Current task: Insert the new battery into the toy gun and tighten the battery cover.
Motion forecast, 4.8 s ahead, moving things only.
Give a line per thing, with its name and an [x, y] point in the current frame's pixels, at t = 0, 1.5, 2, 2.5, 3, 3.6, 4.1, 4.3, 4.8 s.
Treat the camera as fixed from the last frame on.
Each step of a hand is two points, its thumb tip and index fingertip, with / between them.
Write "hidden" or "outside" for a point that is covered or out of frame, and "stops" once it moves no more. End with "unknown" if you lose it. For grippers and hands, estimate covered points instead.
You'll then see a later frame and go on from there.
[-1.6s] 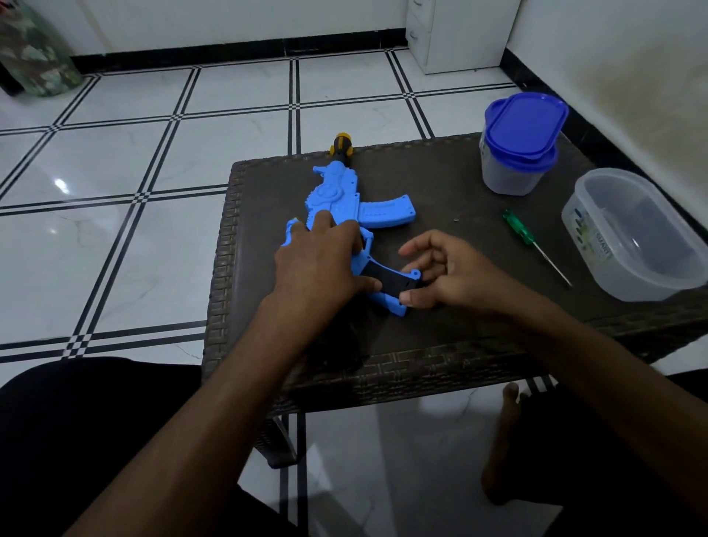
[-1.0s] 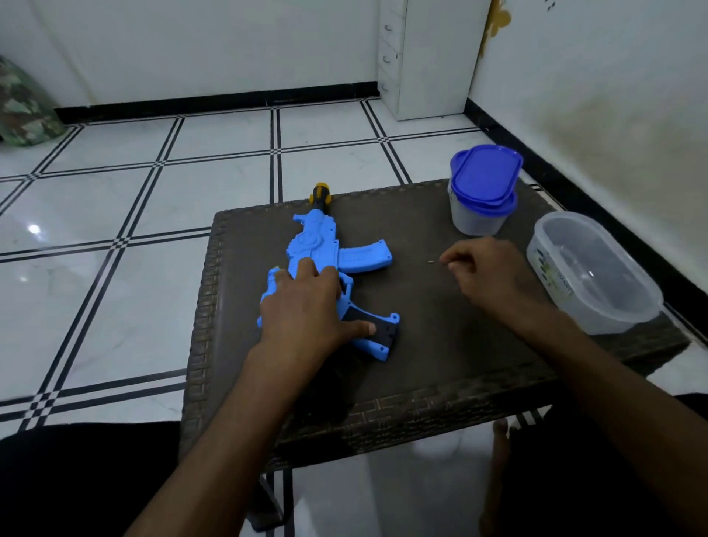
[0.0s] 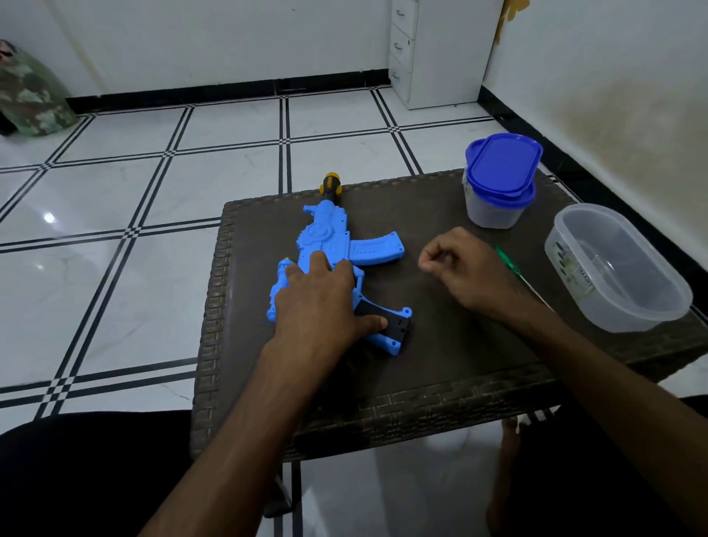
green-handled screwdriver: [517, 273] [517, 273] [494, 256] [439, 260] [429, 270] [425, 280] [416, 280] [416, 284] [416, 286]
small screw: [421, 267] [413, 312] hidden hidden hidden hidden hidden hidden hidden
left hand: [386, 323]/[348, 284] [386, 323]/[348, 283] [390, 325]/[350, 285] [409, 345]/[348, 296] [408, 343]/[353, 292] [407, 342]/[352, 293] stops
right hand: [427, 265]/[423, 266] [420, 312]/[417, 309] [489, 265]/[485, 253] [442, 234]/[442, 197] [436, 247]/[439, 210] [430, 256]/[428, 219] [397, 279]/[388, 240] [420, 255]/[393, 230] [422, 254]/[394, 229]

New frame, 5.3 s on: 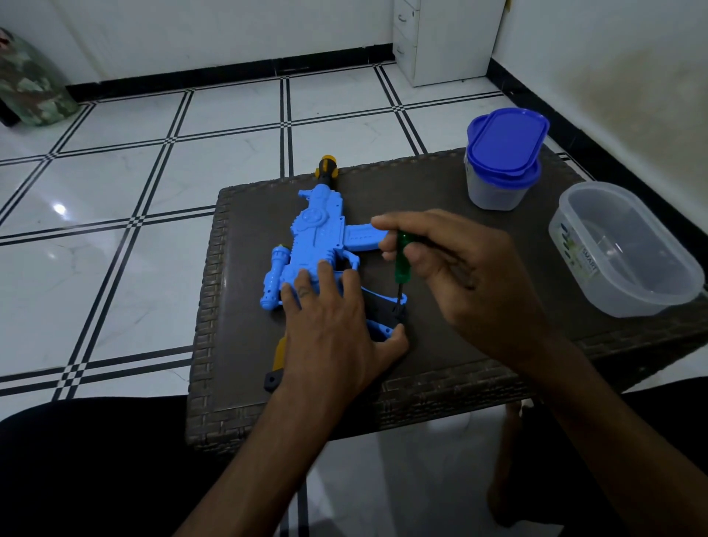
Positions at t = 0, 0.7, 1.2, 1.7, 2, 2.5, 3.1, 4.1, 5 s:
green-handled screwdriver: [402, 272] [401, 264] [402, 272] [386, 274] [389, 271] [397, 273] [403, 276] stops
right hand: [409, 243]/[382, 214] [386, 261]/[378, 230] [396, 246]/[379, 224] [389, 256]/[369, 216] [388, 253]/[382, 225] [391, 246]/[381, 222] [409, 245]/[380, 217] [405, 252]/[369, 227] [393, 256]/[375, 240]

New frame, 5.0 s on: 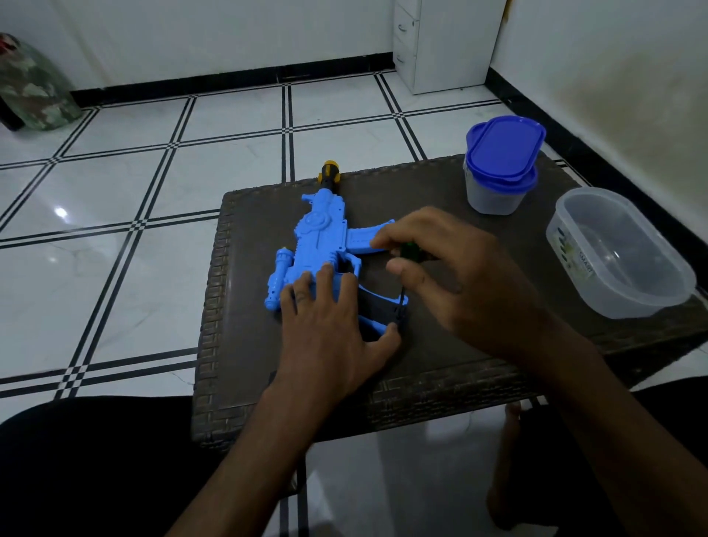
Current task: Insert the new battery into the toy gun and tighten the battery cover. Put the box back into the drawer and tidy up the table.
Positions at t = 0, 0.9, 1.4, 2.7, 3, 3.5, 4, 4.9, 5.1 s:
blue toy gun: [317, 254] [315, 257] [334, 262] [327, 272] stops
green-handled screwdriver: [405, 272] [444, 241] [480, 273] [494, 263] stops
blue oval lid: [506, 147] [506, 147] [506, 147] [518, 131] [556, 140] [650, 213] [649, 218] [612, 251] [598, 258]
clear oval plastic container: [619, 252] [619, 252] [619, 252] [619, 252] [619, 252] [619, 252] [619, 252] [591, 312] [576, 319]
left hand: [394, 326]/[350, 285] [359, 323]/[327, 270] [321, 333]/[337, 265] [457, 214]/[461, 212] [472, 194]/[485, 209] [569, 225]/[556, 227] [587, 216]/[582, 221] [559, 240]/[542, 231] [551, 245]/[523, 225]
right hand: [395, 256]/[378, 241] [456, 222]/[454, 201] [479, 288]/[472, 266] [488, 182]/[502, 170] [528, 173]/[548, 158] [675, 238]/outside [675, 219]/[677, 205] [621, 268]/[616, 235] [601, 285]/[597, 192]

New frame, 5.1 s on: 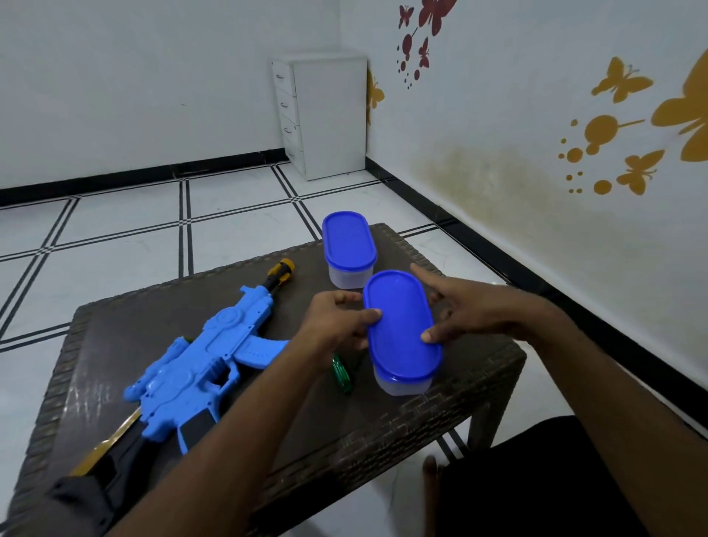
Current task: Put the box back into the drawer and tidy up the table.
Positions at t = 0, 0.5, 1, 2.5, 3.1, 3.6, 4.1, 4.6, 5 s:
green-handled screwdriver: [337, 365] [337, 365] [337, 365] [346, 391] [338, 344] [197, 335] [185, 203] [38, 68] hidden
blue oval lid: [402, 324] [403, 326] [401, 329] [403, 328] [407, 332] [324, 305] [269, 221] [164, 128] outside
clear oval plastic container: [403, 379] [401, 377] [400, 382] [407, 387] [414, 395] [314, 392] [253, 256] [145, 117] outside
plastic box with blue lid: [350, 249] [350, 249] [350, 249] [350, 249] [350, 249] [350, 249] [348, 242] [317, 194] outside
left hand: [383, 314]/[366, 298] [374, 288]/[374, 295] [373, 291]/[370, 297] [358, 333]/[324, 358] [338, 346]/[327, 351] [285, 285]/[287, 306] [253, 228]/[253, 240] [146, 157]/[116, 177] outside
right hand: [423, 342]/[411, 264] [398, 273]/[401, 279] [396, 281]/[397, 284] [421, 330]/[431, 346] [427, 334]/[434, 355] [355, 314]/[360, 333] [353, 225]/[376, 246] [327, 185]/[338, 184] outside

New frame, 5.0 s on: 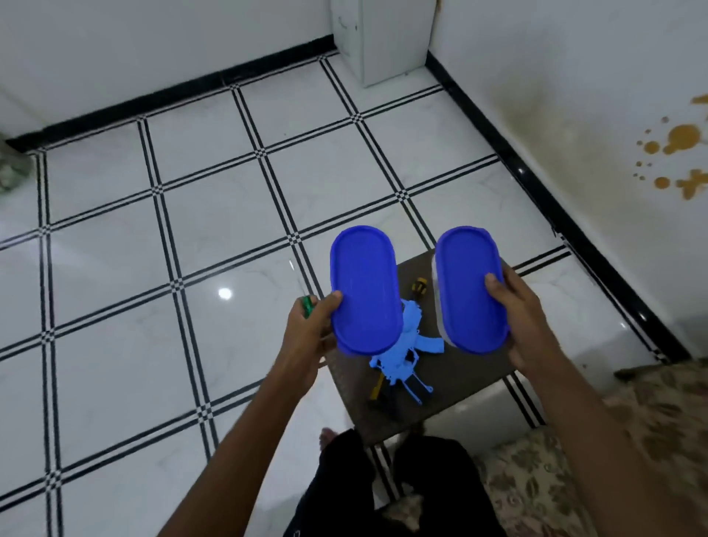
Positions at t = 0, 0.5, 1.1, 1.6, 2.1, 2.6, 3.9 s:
green-handled screwdriver: [305, 298] [175, 297] outside outside outside outside outside
blue oval lid: [365, 289] [243, 281] outside [16, 69] outside outside outside
clear oval plastic container: [365, 308] [245, 304] outside [20, 88] outside outside outside
plastic box with blue lid: [469, 290] [372, 274] [127, 196] [128, 72] outside outside [326, 5]
left hand: [344, 294]/[329, 311] [205, 289]/[213, 297] outside outside outside outside outside
right hand: [487, 275]/[485, 259] [391, 253]/[389, 235] [125, 171]/[142, 164] [124, 43]/[142, 50] outside outside outside

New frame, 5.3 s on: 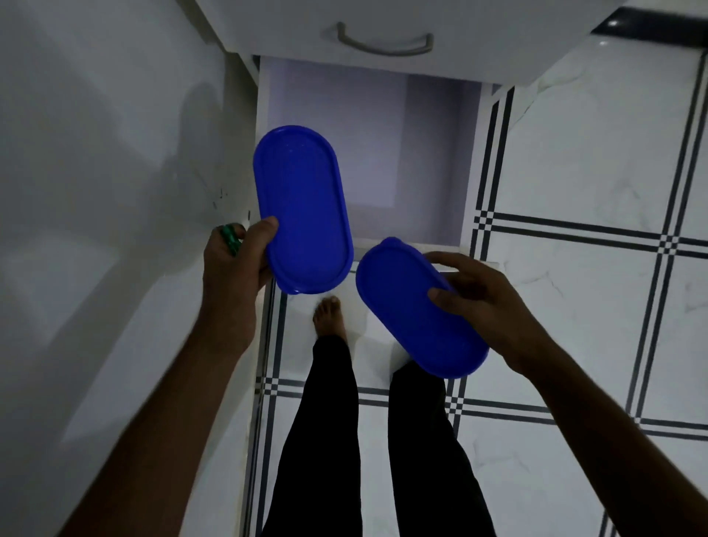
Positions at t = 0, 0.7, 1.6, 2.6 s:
green-handled screwdriver: [228, 233] [306, 157] [313, 184] hidden
blue oval lid: [303, 209] [353, 159] [347, 161] hidden
clear oval plastic container: [303, 221] [353, 171] [347, 172] hidden
plastic box with blue lid: [420, 308] [412, 169] [424, 169] hidden
white cabinet drawer: [371, 172] [371, 172] [372, 178] [374, 103]
left hand: [271, 222]/[262, 234] [337, 165]/[321, 164] [298, 187]/[295, 170] [326, 106]/[313, 85]
right hand: [433, 289]/[425, 257] [433, 171]/[446, 136] [370, 277]/[375, 268] [402, 116]/[432, 101]

